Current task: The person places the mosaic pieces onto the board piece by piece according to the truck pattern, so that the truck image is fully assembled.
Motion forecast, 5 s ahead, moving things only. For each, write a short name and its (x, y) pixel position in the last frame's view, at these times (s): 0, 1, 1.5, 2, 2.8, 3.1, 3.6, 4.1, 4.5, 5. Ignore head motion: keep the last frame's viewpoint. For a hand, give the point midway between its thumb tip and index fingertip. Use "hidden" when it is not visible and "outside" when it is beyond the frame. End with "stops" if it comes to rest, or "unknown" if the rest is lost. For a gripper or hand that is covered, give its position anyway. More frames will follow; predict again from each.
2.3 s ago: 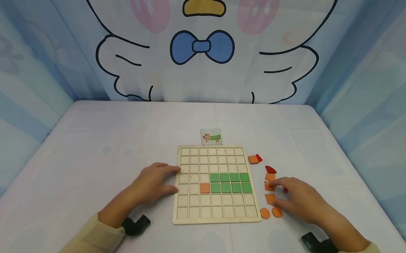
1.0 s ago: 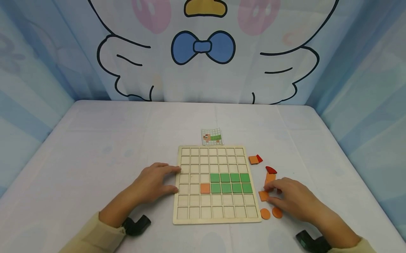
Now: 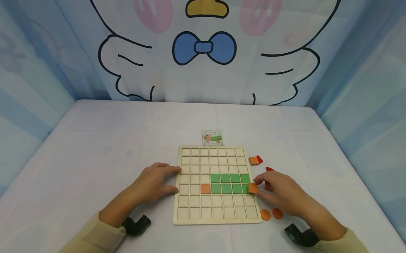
orange square tile: (252, 188) (219, 182) (207, 182) (201, 185) (195, 188) stops
right hand: (254, 187) (222, 180) (211, 180) (203, 183) (198, 186) (197, 186) (200, 184) (219, 178) (240, 178) (259, 181)

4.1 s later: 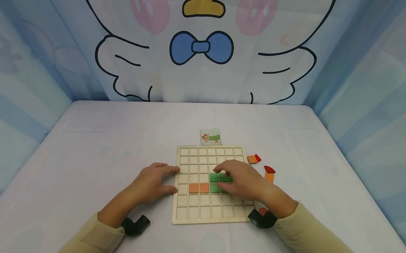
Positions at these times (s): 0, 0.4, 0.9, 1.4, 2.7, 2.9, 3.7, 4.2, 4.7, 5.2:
orange square tile: (268, 185) (268, 185) (268, 185) (268, 184) (264, 185) (263, 185) (251, 178) (223, 176) (204, 181) (192, 184)
right hand: (217, 177) (239, 177) (257, 179) (268, 183) (264, 184) (263, 185) (250, 176) (226, 175) (205, 180) (192, 182)

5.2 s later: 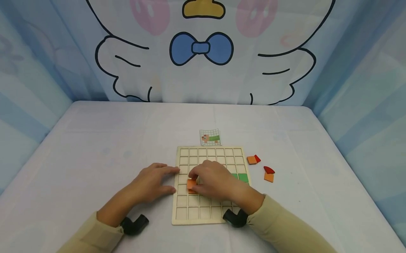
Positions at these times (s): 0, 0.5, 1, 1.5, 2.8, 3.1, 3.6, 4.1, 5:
orange square tile: (192, 184) (185, 188) stops
right hand: (192, 182) (186, 186) (185, 186) (184, 187) (231, 168) (247, 166) (265, 168) stops

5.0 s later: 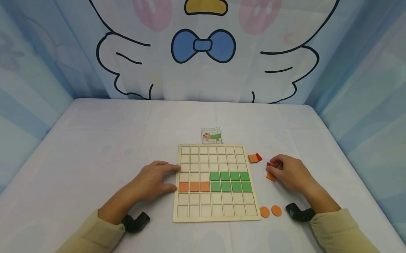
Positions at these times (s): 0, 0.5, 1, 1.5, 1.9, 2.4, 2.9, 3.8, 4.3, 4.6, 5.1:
red quarter-circle tile: (270, 165) (263, 167) (262, 167) (255, 166) (237, 164) (206, 172) (192, 177) (185, 177) stops
right hand: (269, 166) (263, 166) (264, 166) (256, 165) (238, 163) (207, 171) (193, 173) (187, 173) stops

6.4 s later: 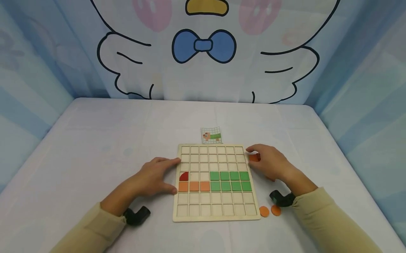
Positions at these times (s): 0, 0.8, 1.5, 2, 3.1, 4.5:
red quarter-circle tile: (258, 157) (260, 159) (262, 158) (246, 157) (211, 163) (197, 166)
right hand: (248, 155) (260, 159) (263, 158) (248, 157) (213, 162) (198, 164)

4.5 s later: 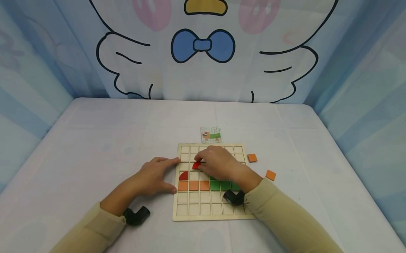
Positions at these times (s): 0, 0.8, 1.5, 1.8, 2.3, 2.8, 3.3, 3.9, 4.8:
right hand: (197, 164) (195, 164) (195, 164) (195, 165) (195, 166) (195, 165) (196, 166) (197, 166) (217, 159)

